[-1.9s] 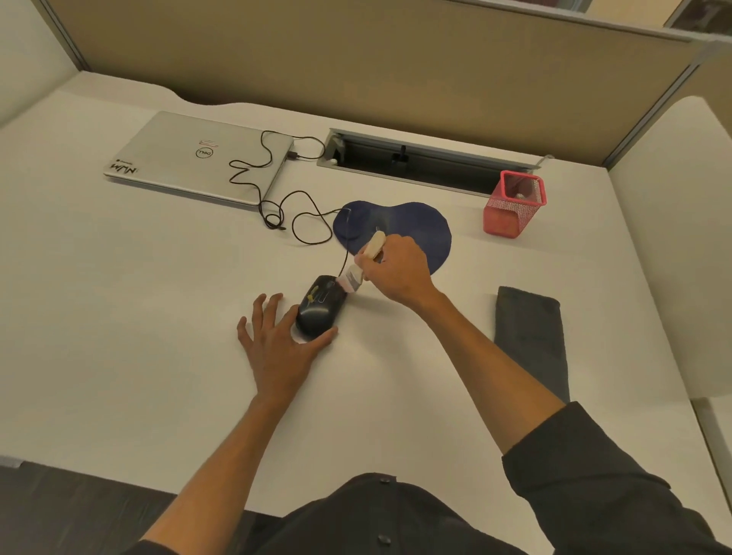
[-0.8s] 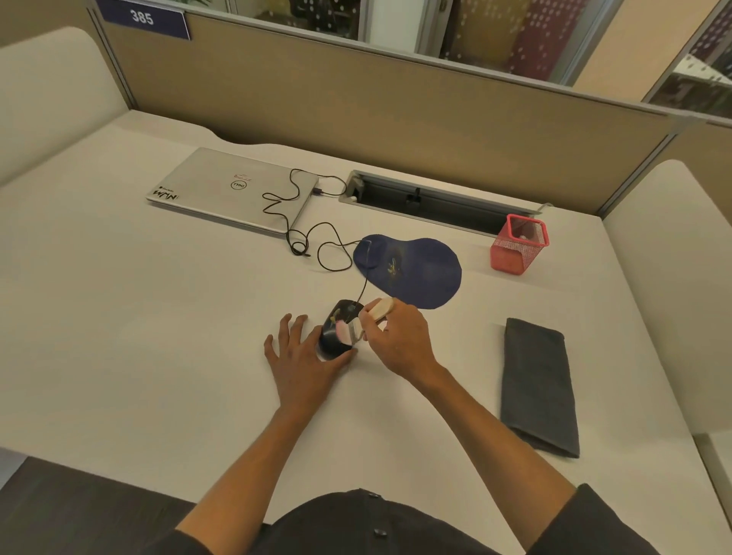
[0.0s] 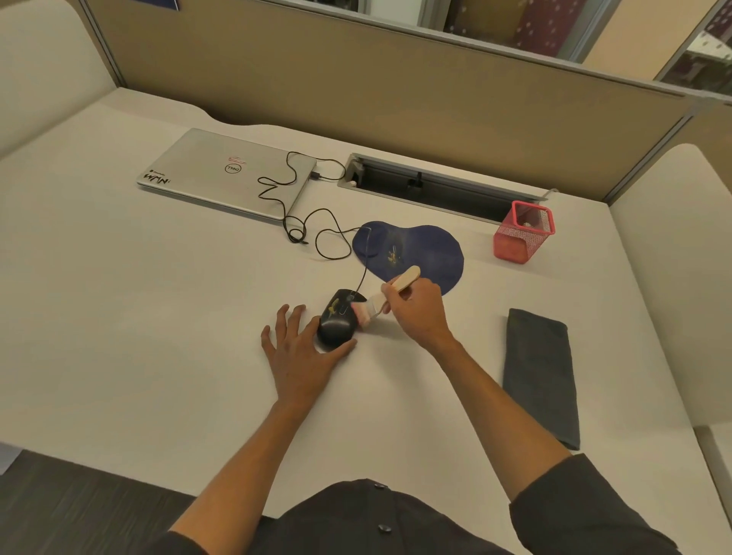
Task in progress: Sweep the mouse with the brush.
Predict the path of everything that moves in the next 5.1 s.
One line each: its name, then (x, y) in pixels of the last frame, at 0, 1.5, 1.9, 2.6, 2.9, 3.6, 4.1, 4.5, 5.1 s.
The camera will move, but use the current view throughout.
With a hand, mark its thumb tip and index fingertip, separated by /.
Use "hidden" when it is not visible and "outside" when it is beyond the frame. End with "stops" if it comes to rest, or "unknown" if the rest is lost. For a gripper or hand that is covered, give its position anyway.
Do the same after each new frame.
small wooden-handled paintbrush: (384, 295) (369, 293) (371, 297) (377, 289) (375, 295) (379, 298) (383, 270) (386, 283) (384, 277)
right hand: (386, 282)/(386, 302) (368, 286)/(369, 305) (369, 285)/(367, 304) (377, 279)/(372, 295) (379, 283)/(372, 295) (382, 285)/(374, 298) (385, 258)/(384, 267) (384, 275)/(379, 282) (383, 268)/(382, 276)

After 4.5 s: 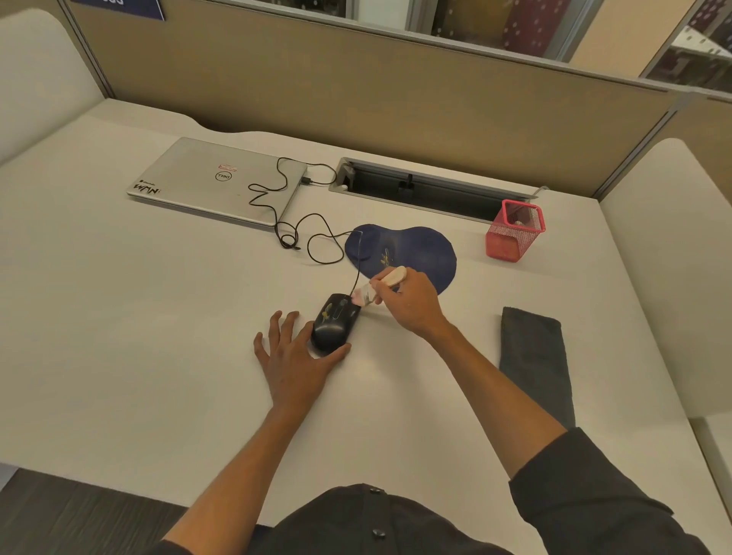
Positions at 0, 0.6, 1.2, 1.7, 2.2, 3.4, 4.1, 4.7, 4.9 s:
small wooden-handled paintbrush: (379, 286) (377, 280) (375, 272) (370, 275) (367, 266) (361, 272) (365, 269) (382, 281) (374, 287)
right hand: (376, 278)/(372, 285) (375, 271)/(375, 279) (374, 264)/(375, 274) (368, 268)/(369, 273) (365, 259)/(369, 269) (360, 263)/(361, 272) (359, 264)/(360, 273) (381, 273)/(378, 281) (374, 280)/(371, 286)

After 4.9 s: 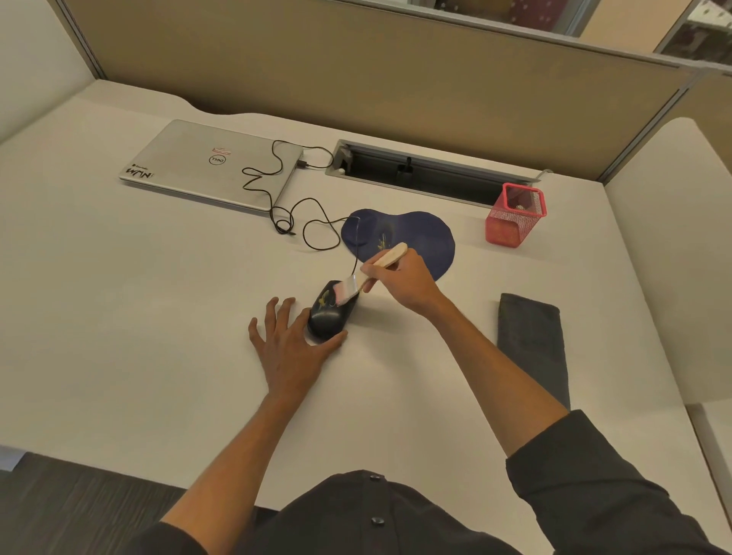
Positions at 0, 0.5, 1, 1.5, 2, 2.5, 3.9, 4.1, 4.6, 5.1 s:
small wooden-handled paintbrush: (369, 272) (380, 283) (376, 285) (361, 304) (369, 291) (358, 272) (351, 276) (355, 274) (365, 260) (358, 270)
right hand: (370, 266)/(366, 272) (378, 274)/(374, 280) (374, 276)/(369, 281) (361, 292)/(359, 299) (372, 278)/(370, 285) (353, 265)/(359, 269) (345, 270)/(347, 272) (349, 264)/(356, 267) (363, 254)/(366, 263) (353, 262)/(359, 266)

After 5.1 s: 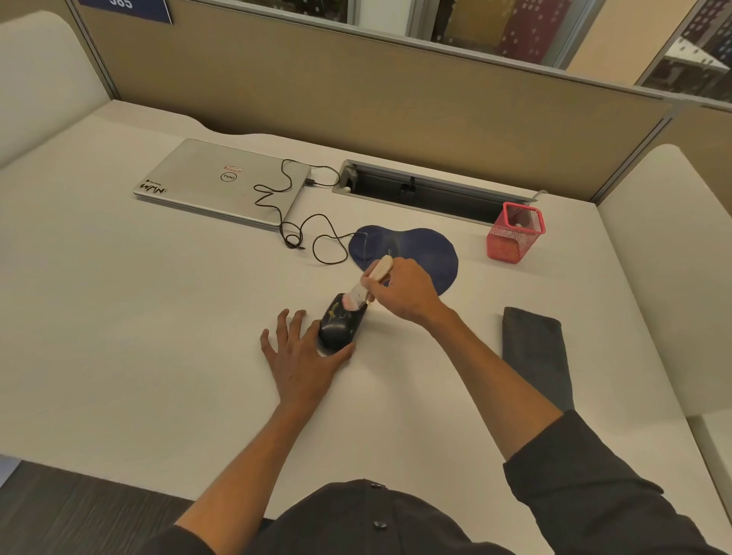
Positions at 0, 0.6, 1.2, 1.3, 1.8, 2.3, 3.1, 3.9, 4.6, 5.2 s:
small wooden-handled paintbrush: (368, 283) (380, 277) (372, 280) (378, 281) (382, 266) (372, 269) (366, 277) (368, 288) (389, 281) (385, 273)
right hand: (364, 275)/(369, 279) (381, 270)/(383, 275) (369, 274)/(374, 281) (375, 269)/(380, 277) (383, 260)/(385, 266) (372, 264)/(374, 271) (359, 272)/(364, 278) (359, 287)/(363, 289) (386, 273)/(390, 281) (383, 265)/(384, 275)

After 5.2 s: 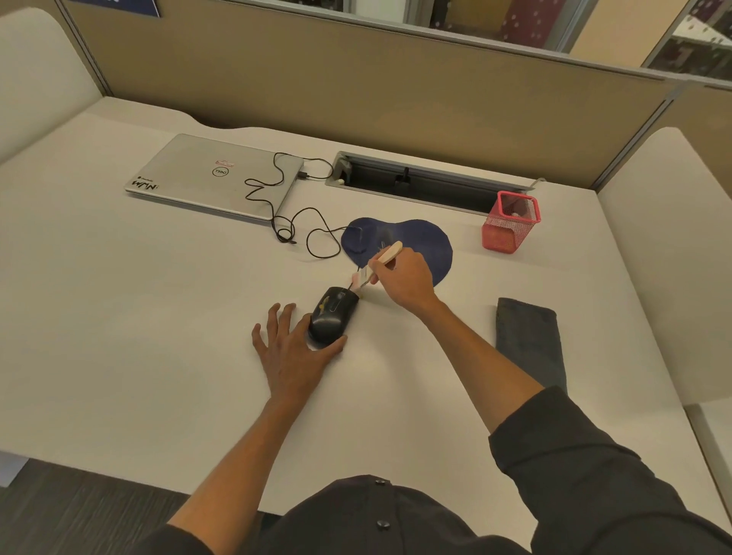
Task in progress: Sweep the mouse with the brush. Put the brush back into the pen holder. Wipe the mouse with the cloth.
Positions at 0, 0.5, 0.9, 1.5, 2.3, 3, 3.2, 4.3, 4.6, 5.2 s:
small wooden-handled paintbrush: (375, 266) (399, 281) (459, 289) (543, 252) (529, 208) (523, 210) stops
dark grey folded cloth: (531, 355) (531, 355) (531, 355) (531, 355) (531, 355) (532, 366) (515, 364) (374, 323) (379, 308) (379, 296)
left hand: (342, 338)/(310, 319) (348, 338)/(305, 313) (385, 367)/(356, 317) (464, 355)/(443, 305) (458, 345)/(439, 303) (432, 370)/(413, 333) (398, 369)/(379, 337) (336, 330)/(311, 317) (340, 331)/(311, 320) (342, 331)/(303, 316)
right hand: (374, 258)/(375, 268) (404, 275)/(399, 278) (465, 286)/(464, 286) (571, 234)/(554, 252) (549, 199)/(551, 204) (512, 336)/(519, 312) (505, 325)/(512, 300) (332, 326)/(312, 304) (346, 303)/(325, 284) (349, 280)/(334, 253)

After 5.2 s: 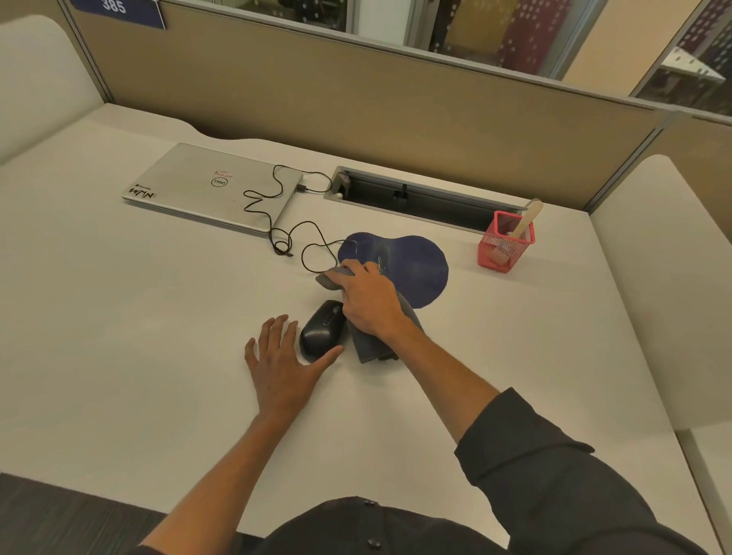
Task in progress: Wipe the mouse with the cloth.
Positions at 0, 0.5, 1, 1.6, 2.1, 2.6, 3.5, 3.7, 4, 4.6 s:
dark grey folded cloth: (375, 314) (367, 340) (379, 358) (385, 346) (381, 334) (378, 326) (380, 369) (386, 365) (369, 353) (378, 372)
left hand: (336, 348)/(298, 331) (333, 351)/(305, 334) (327, 353)/(305, 337) (335, 353)/(304, 338) (335, 354)/(303, 337) (335, 352)/(305, 336) (320, 355)/(305, 338) (332, 351)/(305, 336) stops
right hand: (345, 296)/(331, 268) (322, 326)/(309, 309) (345, 359)/(323, 332) (355, 321)/(341, 299) (352, 314)/(334, 293) (347, 310)/(335, 288) (343, 368)/(315, 345) (353, 351)/(332, 323) (331, 334)/(318, 305) (345, 364)/(324, 334)

